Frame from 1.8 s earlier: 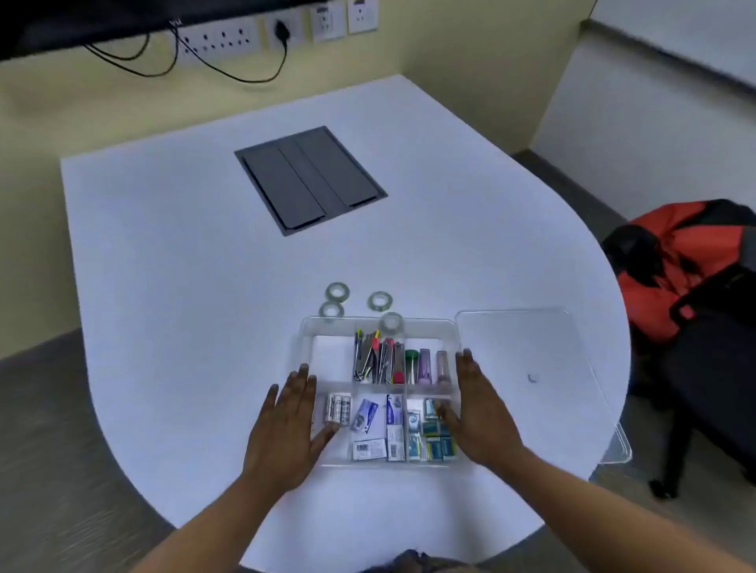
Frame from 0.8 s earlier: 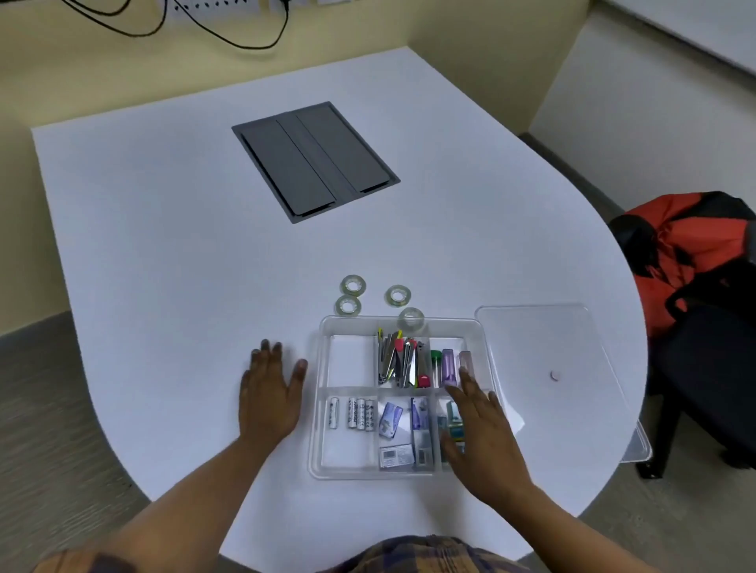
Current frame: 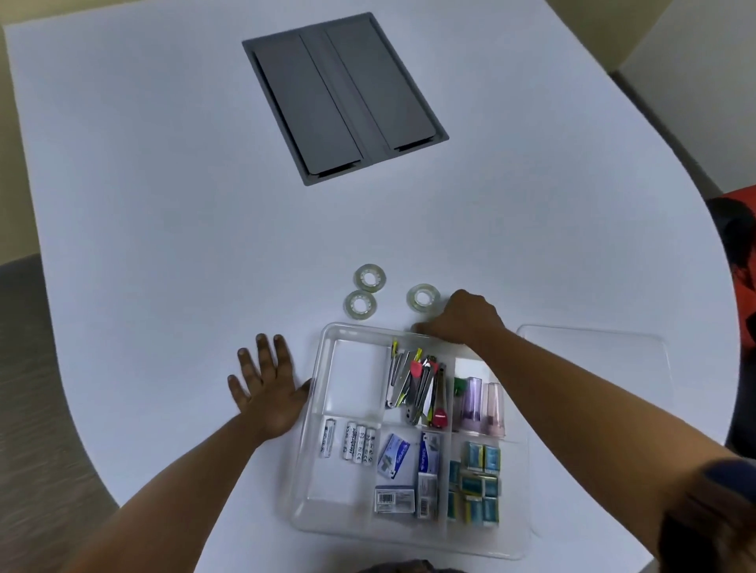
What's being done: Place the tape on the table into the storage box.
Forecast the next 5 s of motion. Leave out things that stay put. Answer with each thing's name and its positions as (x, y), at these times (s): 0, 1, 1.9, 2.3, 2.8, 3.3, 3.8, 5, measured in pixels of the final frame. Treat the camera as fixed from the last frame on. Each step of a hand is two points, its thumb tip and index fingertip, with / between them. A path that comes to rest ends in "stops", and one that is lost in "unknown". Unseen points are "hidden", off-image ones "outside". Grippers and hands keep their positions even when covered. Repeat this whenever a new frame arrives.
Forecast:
clear tape roll: (424, 298) (424, 298) (423, 296) (390, 300) (344, 388) (336, 395) stops
clear tape roll: (360, 305) (360, 305) (360, 305) (360, 305) (360, 305) (360, 305) (359, 305) (362, 373)
right hand: (411, 328)/(446, 317) (377, 391)/(366, 380) (415, 313)/(424, 276) (382, 316)/(389, 288) (361, 395)/(347, 390) (346, 377)/(335, 372) (376, 300)/(348, 291) (372, 385)/(358, 358)

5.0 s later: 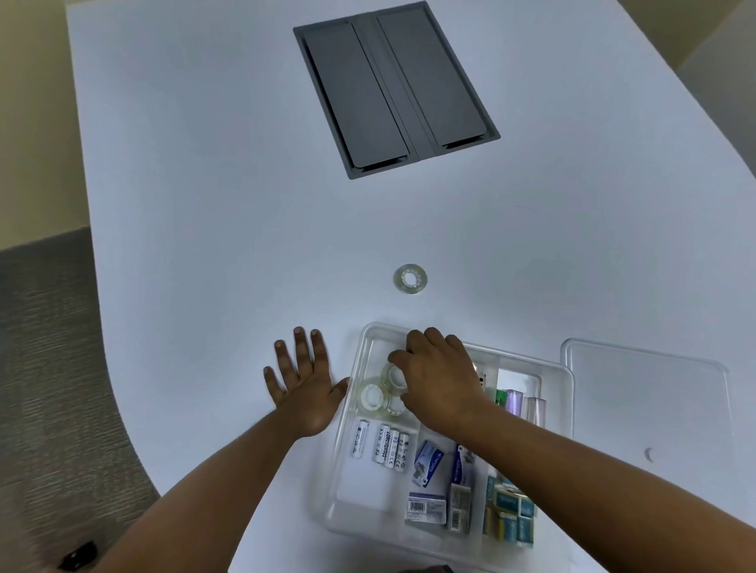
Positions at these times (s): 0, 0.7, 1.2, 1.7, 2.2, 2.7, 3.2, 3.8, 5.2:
clear tape roll: (410, 279) (410, 279) (417, 279) (414, 281) (404, 353) (403, 356) (396, 356) (391, 367) (383, 355)
left hand: (348, 376)/(312, 332) (353, 320)/(334, 288) (423, 296)/(425, 241) (424, 298)/(416, 268) (397, 374)/(404, 332) (345, 363)/(323, 337) (341, 409)/(319, 358) stops
right hand: (409, 389)/(397, 361) (466, 385)/(489, 332) (469, 383)/(487, 334) (470, 383)/(486, 334) (470, 383)/(485, 335) (463, 373)/(474, 340) (401, 382)/(400, 360) (425, 389)/(416, 390) (381, 385)/(386, 369)

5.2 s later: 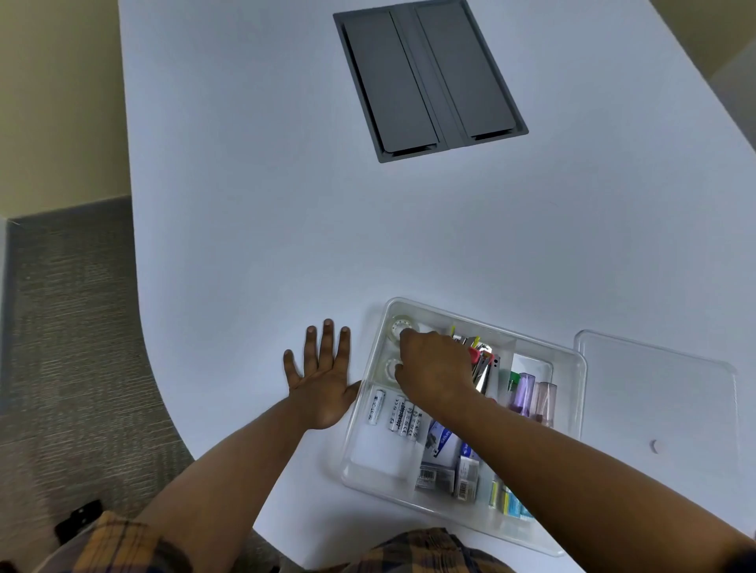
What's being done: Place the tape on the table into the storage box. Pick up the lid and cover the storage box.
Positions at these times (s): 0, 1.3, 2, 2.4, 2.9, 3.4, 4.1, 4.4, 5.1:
clear plastic lid with red dot: (657, 445) (657, 445) (657, 445) (657, 445) (649, 446) (690, 419) (633, 254) (527, 317) (468, 408)
left hand: (359, 381)/(343, 330) (359, 381)/(343, 329) (378, 368)/(361, 323) (516, 453)/(507, 384) (605, 487)/(595, 412) (623, 478)/(613, 401) (484, 290)/(452, 218) (390, 280)/(390, 248) (362, 400)/(351, 418)
right hand: (400, 358)/(406, 343) (416, 382)/(414, 359) (610, 476)/(630, 444) (561, 532)/(618, 475) (554, 518)/(607, 465) (679, 517)/(682, 456) outside outside (557, 426)/(590, 392)

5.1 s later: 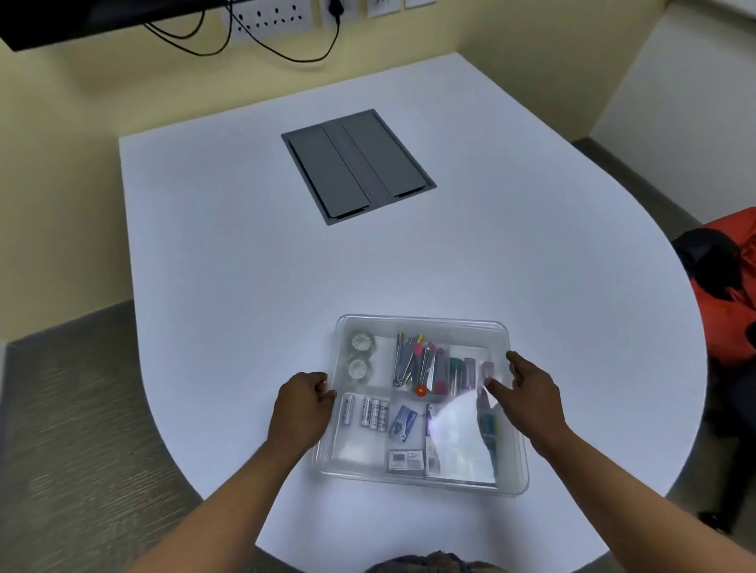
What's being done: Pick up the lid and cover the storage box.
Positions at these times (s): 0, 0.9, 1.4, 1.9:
clear plastic lid with red dot: (421, 390) (429, 376) (431, 365) (431, 364)
clear compartment storage box: (421, 401) (428, 385) (430, 374) (433, 373)
left hand: (329, 393)/(320, 406) (362, 462)/(347, 363) (361, 444)/(353, 353) (373, 388)/(360, 299)
right hand: (485, 383)/(507, 353) (505, 473)/(502, 360) (510, 452)/(502, 348) (488, 379)/(498, 299)

